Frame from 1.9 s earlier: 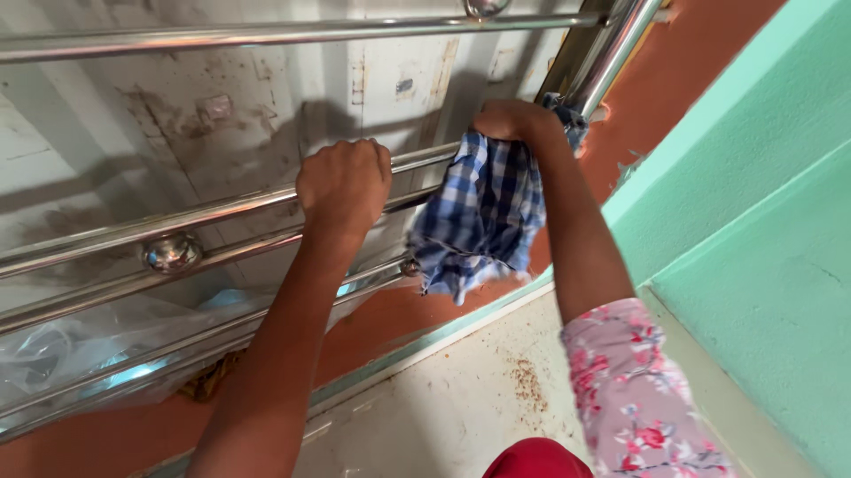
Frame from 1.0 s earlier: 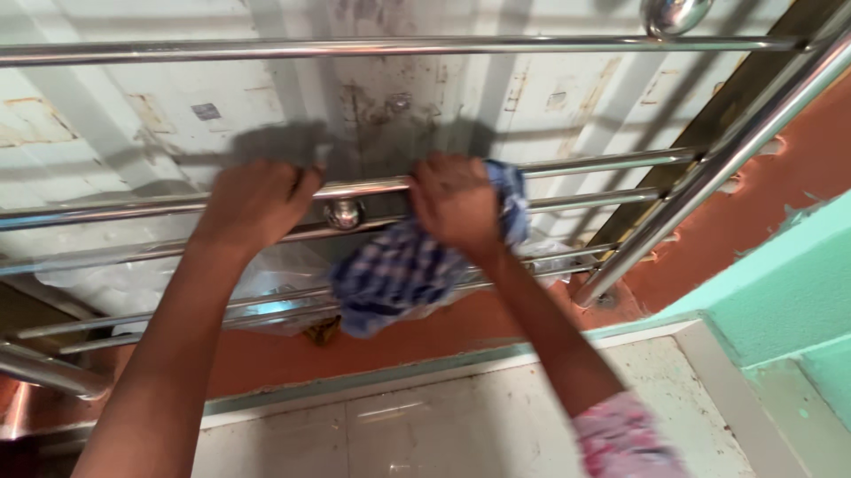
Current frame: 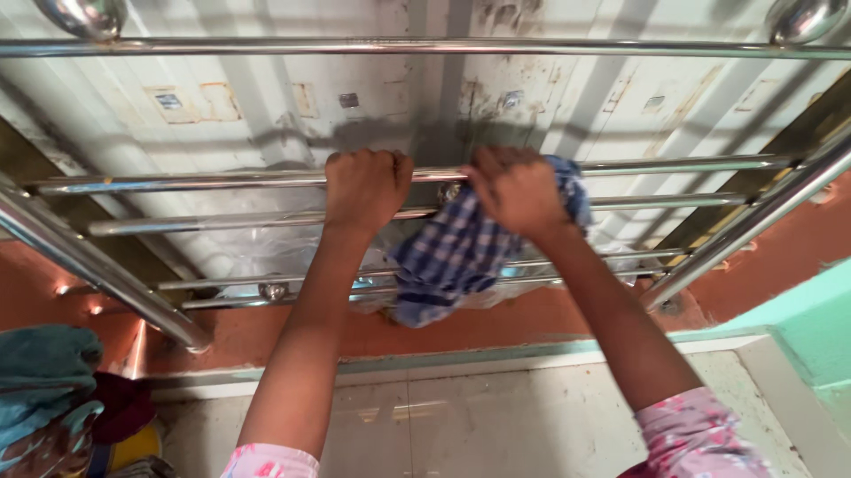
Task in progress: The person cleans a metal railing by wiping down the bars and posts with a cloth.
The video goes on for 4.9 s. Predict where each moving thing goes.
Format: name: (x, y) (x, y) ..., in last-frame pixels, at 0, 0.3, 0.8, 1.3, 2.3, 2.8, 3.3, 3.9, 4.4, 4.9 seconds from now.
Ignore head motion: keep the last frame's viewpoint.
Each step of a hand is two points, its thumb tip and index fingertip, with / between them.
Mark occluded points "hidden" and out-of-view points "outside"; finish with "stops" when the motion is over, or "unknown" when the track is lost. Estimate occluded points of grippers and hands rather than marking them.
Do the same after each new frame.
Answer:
blue and white checkered cloth: (468, 239) (597, 224) (434, 250) (563, 236) (438, 249) (422, 233) (260, 247) (242, 244) (180, 245) (371, 291)
left hand: (401, 153)/(385, 181) (397, 155)/(382, 189) (397, 158)/(387, 180) (402, 154)/(391, 181) (242, 149)/(246, 157) (251, 146)/(251, 158) (165, 155)/(166, 151) (83, 184)/(85, 134) outside/(8, 128) (169, 222)/(193, 218)
right hand: (473, 164)/(489, 160) (615, 145)/(616, 153) (434, 156)/(450, 167) (578, 156)/(577, 160) (426, 155)/(424, 147) (407, 153)/(417, 158) (189, 154)/(227, 152) (158, 183)/(163, 152) (84, 198)/(56, 166) (373, 247)/(339, 233)

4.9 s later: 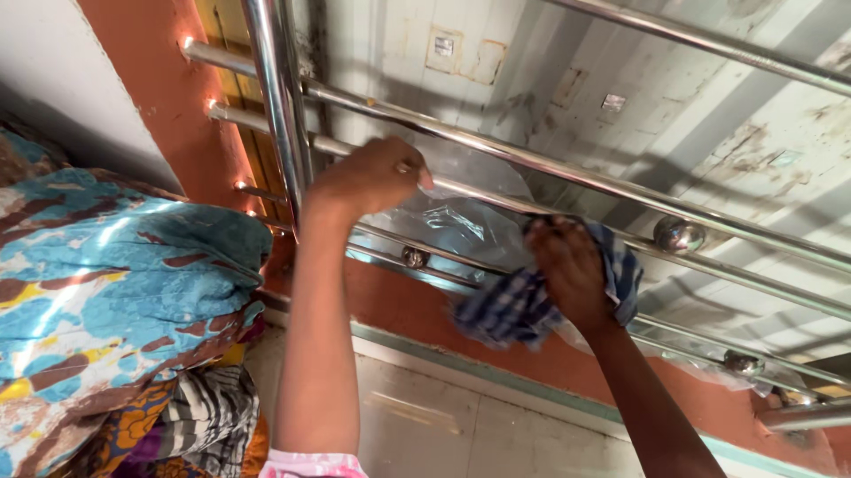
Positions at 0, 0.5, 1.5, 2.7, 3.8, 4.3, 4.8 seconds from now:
blue and white checkered cloth: (535, 292) (444, 238) (361, 215) (412, 228) (503, 245) (431, 243) (594, 254)
left hand: (417, 170)/(429, 173) (392, 148)/(388, 160) (298, 60)/(293, 61) (393, 107)/(380, 117) (454, 186)/(477, 144) (511, 202)/(489, 162) (519, 208)/(483, 172)
right hand: (548, 252)/(527, 229) (446, 183)/(441, 144) (328, 135)/(326, 119) (393, 166)/(393, 152) (505, 201)/(494, 175) (419, 180)/(416, 158) (547, 219)/(541, 185)

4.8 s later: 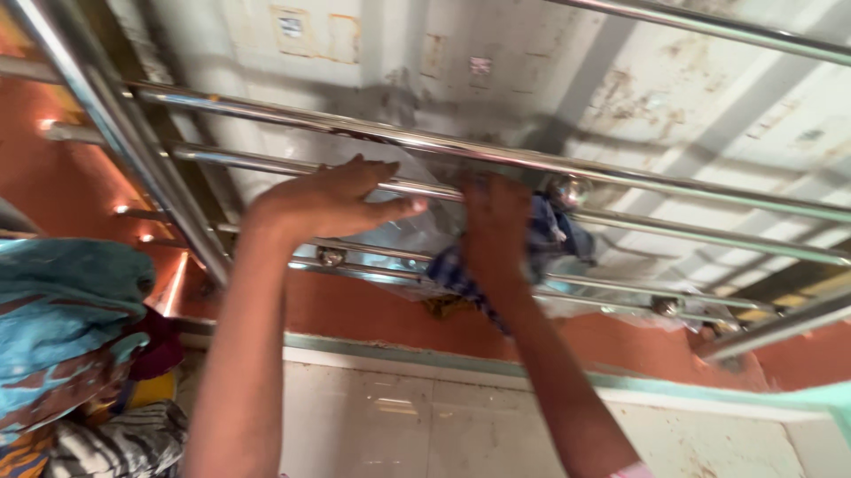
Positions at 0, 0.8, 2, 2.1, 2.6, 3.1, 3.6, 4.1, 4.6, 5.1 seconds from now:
blue and white checkered cloth: (519, 246) (536, 281) (579, 267) (523, 275) (650, 300) (529, 287) (700, 303) (633, 301) (713, 320) (719, 335)
left hand: (420, 209)/(385, 168) (441, 200)/(423, 188) (499, 222)/(464, 210) (503, 222)/(462, 209) (506, 229)/(462, 218) (501, 233)/(446, 221) (510, 229)/(457, 218) (692, 280)/(695, 253) (673, 296)/(647, 269) (672, 298)/(639, 269)
right hand: (466, 212)/(453, 176) (542, 243)/(527, 213) (535, 222)/(563, 203) (518, 221)/(550, 199) (640, 257)/(655, 235) (517, 254)/(525, 215) (720, 262)/(736, 245) (609, 259)/(615, 239) (740, 283)/(763, 261) (730, 271)/(745, 257)

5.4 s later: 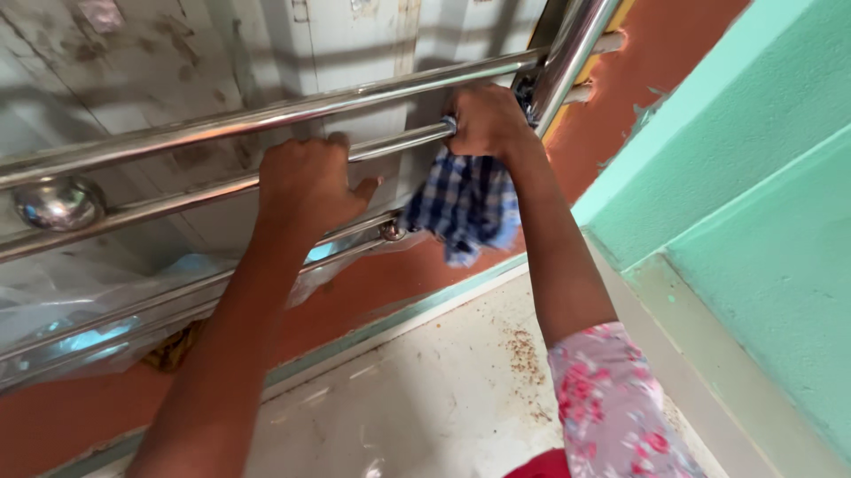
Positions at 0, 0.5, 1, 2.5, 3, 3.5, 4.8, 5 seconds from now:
blue and white checkered cloth: (469, 190) (483, 193) (436, 295) (454, 260) (306, 279) (372, 269) (171, 378) (51, 413)
left hand: (375, 187)/(337, 165) (336, 255)/(345, 205) (351, 265)/(321, 260) (324, 271)/(319, 263) (195, 316)/(187, 280) outside outside outside
right hand: (455, 141)/(454, 122) (500, 162)/(484, 121) (397, 240)/(397, 200) (438, 219)/(450, 199) (214, 310)/(204, 268) (351, 224)/(366, 202) (97, 327)/(103, 306) outside

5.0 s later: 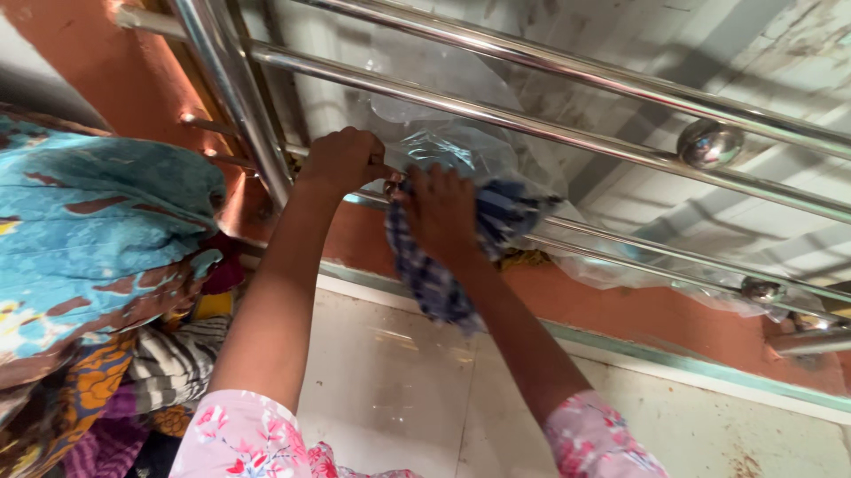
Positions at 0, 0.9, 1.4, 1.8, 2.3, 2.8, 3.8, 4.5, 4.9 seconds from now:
blue and white checkered cloth: (452, 246) (406, 246) (324, 232) (335, 230) (323, 239) (330, 242) (330, 231) (324, 241) (344, 243)
left hand: (392, 177)/(375, 168) (278, 122)/(268, 118) (262, 119)/(263, 114) (262, 125)/(262, 123) (278, 120)/(266, 118) (285, 119)/(268, 108) (331, 131)/(312, 139) (316, 136)/(303, 147) (309, 143)/(302, 145)
right hand: (405, 194)/(416, 167) (393, 197)/(403, 171) (304, 172)/(302, 158) (330, 180)/(323, 148) (296, 176)/(290, 154) (318, 180)/(316, 172) (310, 169)/(305, 159) (308, 170)/(303, 149) (354, 258)/(324, 244)

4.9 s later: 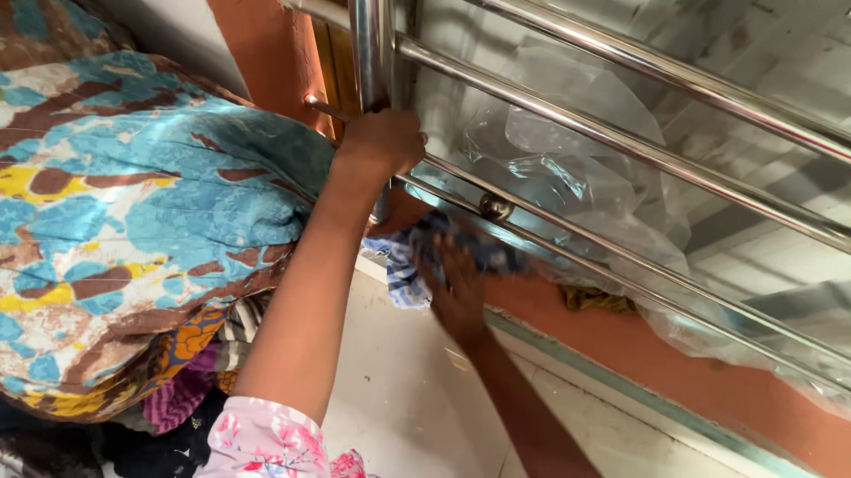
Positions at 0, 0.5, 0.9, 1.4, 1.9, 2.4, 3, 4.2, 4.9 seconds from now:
blue and white checkered cloth: (432, 252) (398, 254) (391, 252) (392, 254) (402, 254) (392, 253) (476, 289) (612, 353) (517, 310)
left hand: (415, 145)/(405, 145) (404, 155)/(402, 153) (439, 190)/(422, 170) (440, 193)/(424, 174) (443, 175)/(432, 182) (437, 175)/(421, 182) (445, 172)/(439, 168) (523, 245)/(508, 214) (546, 232)/(492, 235)
right hand: (436, 268)/(416, 250) (392, 183)/(390, 156) (381, 190)/(384, 169) (385, 187)/(381, 170) (413, 203)/(421, 179) (393, 190)/(399, 181) (520, 286)/(508, 252) (628, 317)/(653, 293) (536, 287)/(546, 249)

